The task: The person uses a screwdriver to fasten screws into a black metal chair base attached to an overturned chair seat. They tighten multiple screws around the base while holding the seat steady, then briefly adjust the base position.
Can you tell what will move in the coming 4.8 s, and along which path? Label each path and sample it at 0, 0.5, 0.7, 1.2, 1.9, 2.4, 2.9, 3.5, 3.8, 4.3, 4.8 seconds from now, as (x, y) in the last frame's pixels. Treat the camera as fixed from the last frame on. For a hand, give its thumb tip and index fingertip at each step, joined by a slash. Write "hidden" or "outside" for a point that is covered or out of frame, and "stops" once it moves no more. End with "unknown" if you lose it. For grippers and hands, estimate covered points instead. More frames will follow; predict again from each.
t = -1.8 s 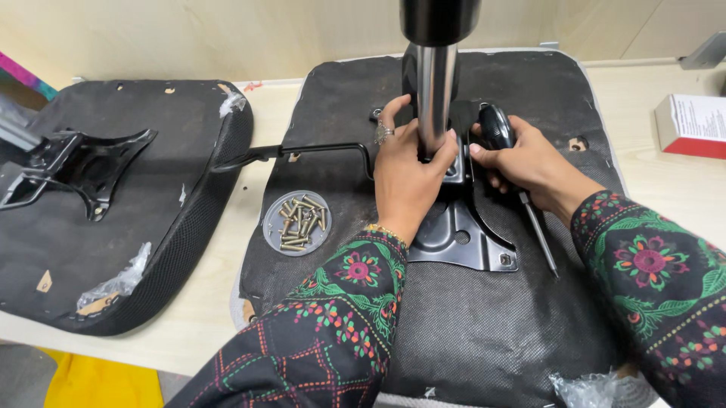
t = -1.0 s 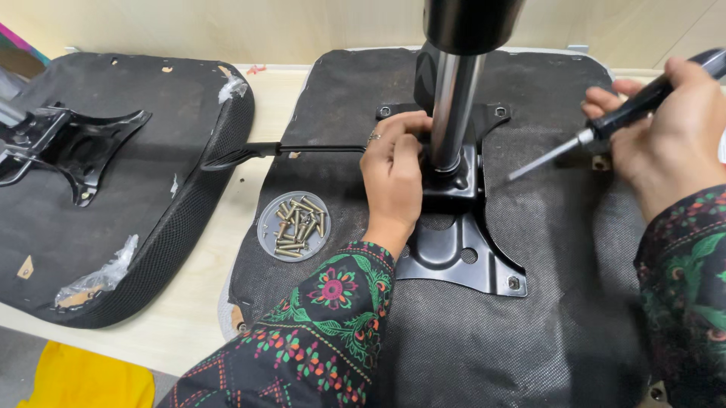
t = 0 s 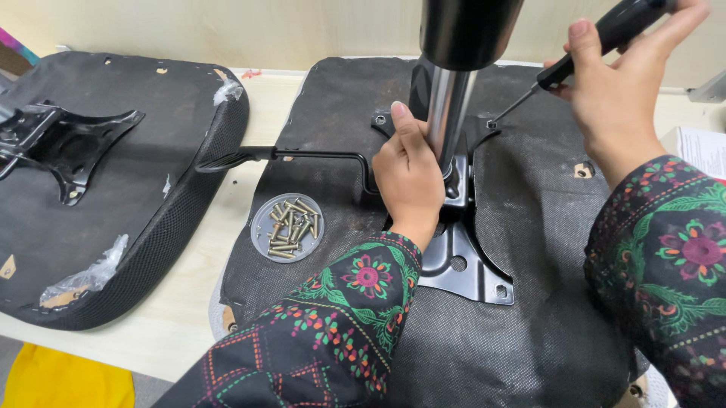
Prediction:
black-handled screwdriver: (558, 71) (527, 64) (531, 63) (567, 92) (531, 230) (529, 239) (519, 231) (520, 226) (522, 228) (520, 229) (532, 255)
left hand: (399, 108)/(444, 146) (407, 114)/(453, 151) (407, 114)/(453, 152) (468, 155)/(446, 161) (472, 161)/(450, 160) (465, 163)/(446, 148) (446, 184)/(448, 167) (443, 182)/(444, 168) (444, 182)/(446, 167) (445, 183)/(448, 162) (443, 187)/(437, 147)
right hand: (590, 56)/(670, 0) (522, 39)/outside (531, 34)/outside (528, 95)/(564, 57) (488, 241)/(492, 220) (491, 270)/(494, 234) (486, 264)/(488, 230) (487, 259)/(488, 225) (488, 261)/(488, 226) (487, 263)/(491, 228) (493, 226)/(502, 231)

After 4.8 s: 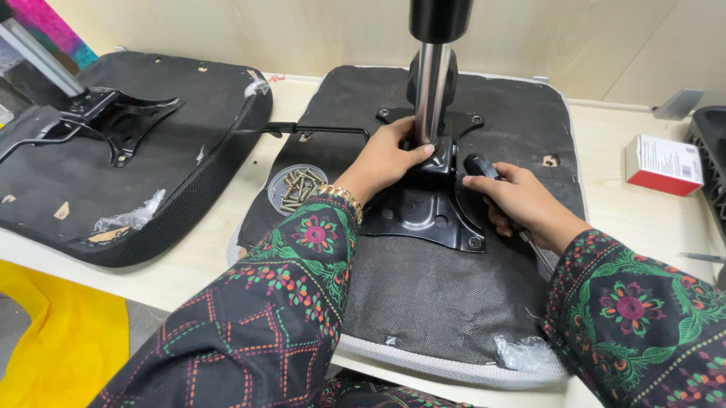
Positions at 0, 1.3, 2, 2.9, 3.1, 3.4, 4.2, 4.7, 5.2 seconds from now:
black-handled screwdriver: (499, 204) (385, 143) (358, 137) (345, 132) (357, 128) (337, 138) (415, 111) (462, 191) (466, 184)
left hand: (431, 149)/(429, 119) (367, 171)/(376, 170) (356, 175)/(362, 176) (354, 169)/(357, 172) (357, 169)/(363, 169) (351, 172)/(357, 173) (354, 145)/(357, 143) (314, 168)/(312, 162) (317, 181)/(314, 173)
right hand: (468, 178)/(477, 186) (379, 117)/(441, 42) (341, 130)/(359, 61) (333, 138)/(343, 54) (342, 124)/(368, 38) (323, 148)/(328, 73) (400, 136)/(409, 74) (443, 205)/(444, 163) (449, 197)/(461, 161)

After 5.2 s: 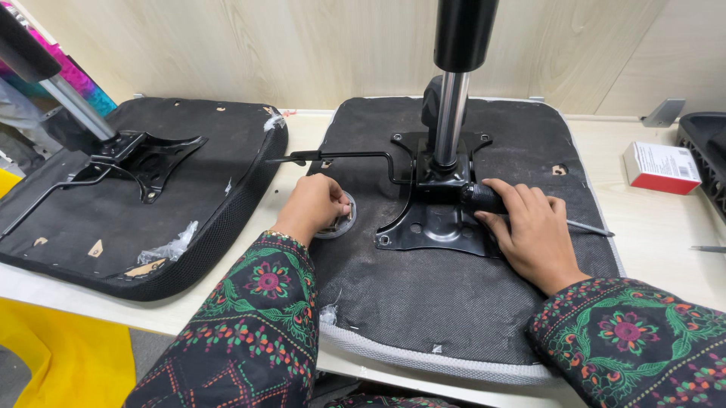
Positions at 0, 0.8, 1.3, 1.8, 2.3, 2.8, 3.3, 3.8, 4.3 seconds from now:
black-handled screwdriver: (495, 203) (585, 196) (584, 200) (581, 199) (580, 200) (579, 200) (575, 199) stops
brass screw: hidden (499, 225) (509, 249) (511, 247) (513, 245) (512, 245) (509, 243) (502, 236) (506, 244)
left hand: (346, 210)/(342, 203) (499, 216)/(496, 206) (509, 244)/(514, 234) (510, 248)/(519, 244) (514, 250)/(512, 239) (518, 261)/(516, 233) (509, 249)/(511, 235) (504, 239)/(506, 231) (508, 249)/(510, 239)
right hand: (479, 216)/(487, 182) (558, 193)/(590, 175) (558, 195)/(589, 178) (555, 195)/(585, 177) (553, 196)/(582, 178) (552, 196)/(584, 177) (549, 199)/(574, 176) stops

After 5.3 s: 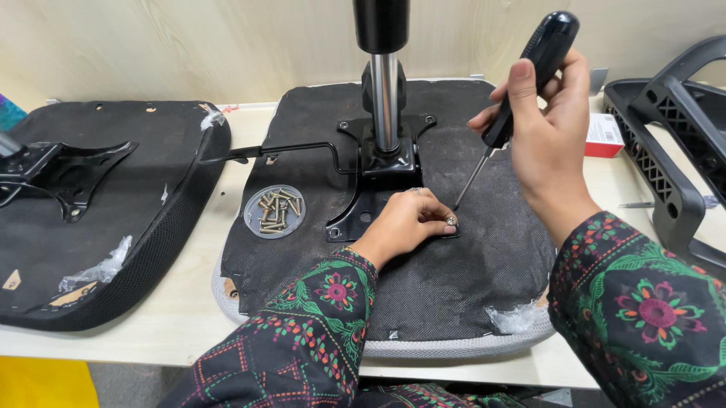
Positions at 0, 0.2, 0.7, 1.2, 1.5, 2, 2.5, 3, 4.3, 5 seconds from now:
black-handled screwdriver: (507, 118) (495, 132) (484, 135) (461, 141) (458, 139) (458, 143) (448, 141) (467, 138) (470, 143) (462, 141)
right hand: (521, 67)/(531, 61) (500, 85)/(515, 79) (464, 103)/(504, 76) (453, 131)/(451, 99) (439, 134)/(463, 93) (447, 141)/(461, 117) (443, 143)/(442, 109) (450, 139)/(460, 123) (455, 150)/(467, 117) (457, 151)/(454, 117)

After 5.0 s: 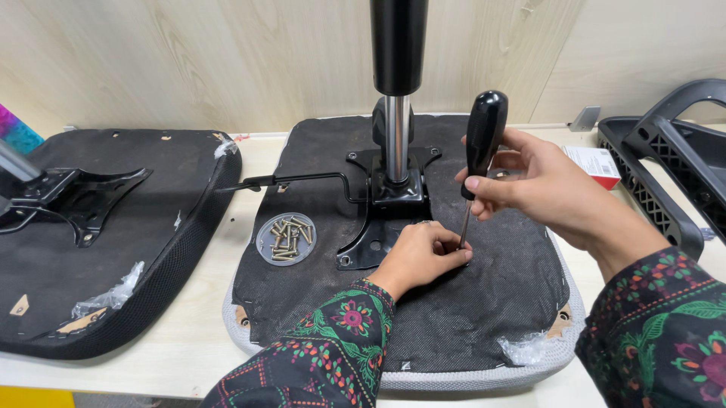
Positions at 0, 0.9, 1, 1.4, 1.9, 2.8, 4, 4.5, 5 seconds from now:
black-handled screwdriver: (474, 176) (493, 175) (491, 177) (491, 181) (483, 180) (484, 168) stops
left hand: (469, 257)/(466, 248) (413, 231)/(418, 231) (414, 233)/(419, 229) (414, 235)/(418, 228) (418, 226)/(419, 221) (408, 193)/(373, 169) stops
right hand: (470, 186)/(466, 153) (485, 186)/(485, 152) (486, 181)/(485, 144) (481, 182)/(489, 154) (475, 182)/(477, 139) (470, 106)/(485, 106) (474, 99)/(483, 90) (474, 101)/(493, 101) (493, 96)/(493, 95)

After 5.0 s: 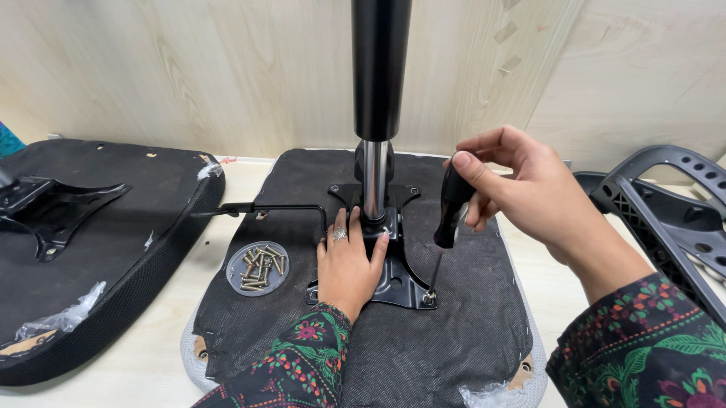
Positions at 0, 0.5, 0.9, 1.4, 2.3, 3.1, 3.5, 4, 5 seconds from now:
right hand: (461, 158)/(464, 154) (463, 157)/(464, 152) (463, 162)/(451, 148) (467, 161)/(459, 152) (458, 164)/(467, 159) (467, 159)/(454, 155) (454, 168)/(458, 159) (458, 162)/(467, 162) (466, 162)/(467, 166)

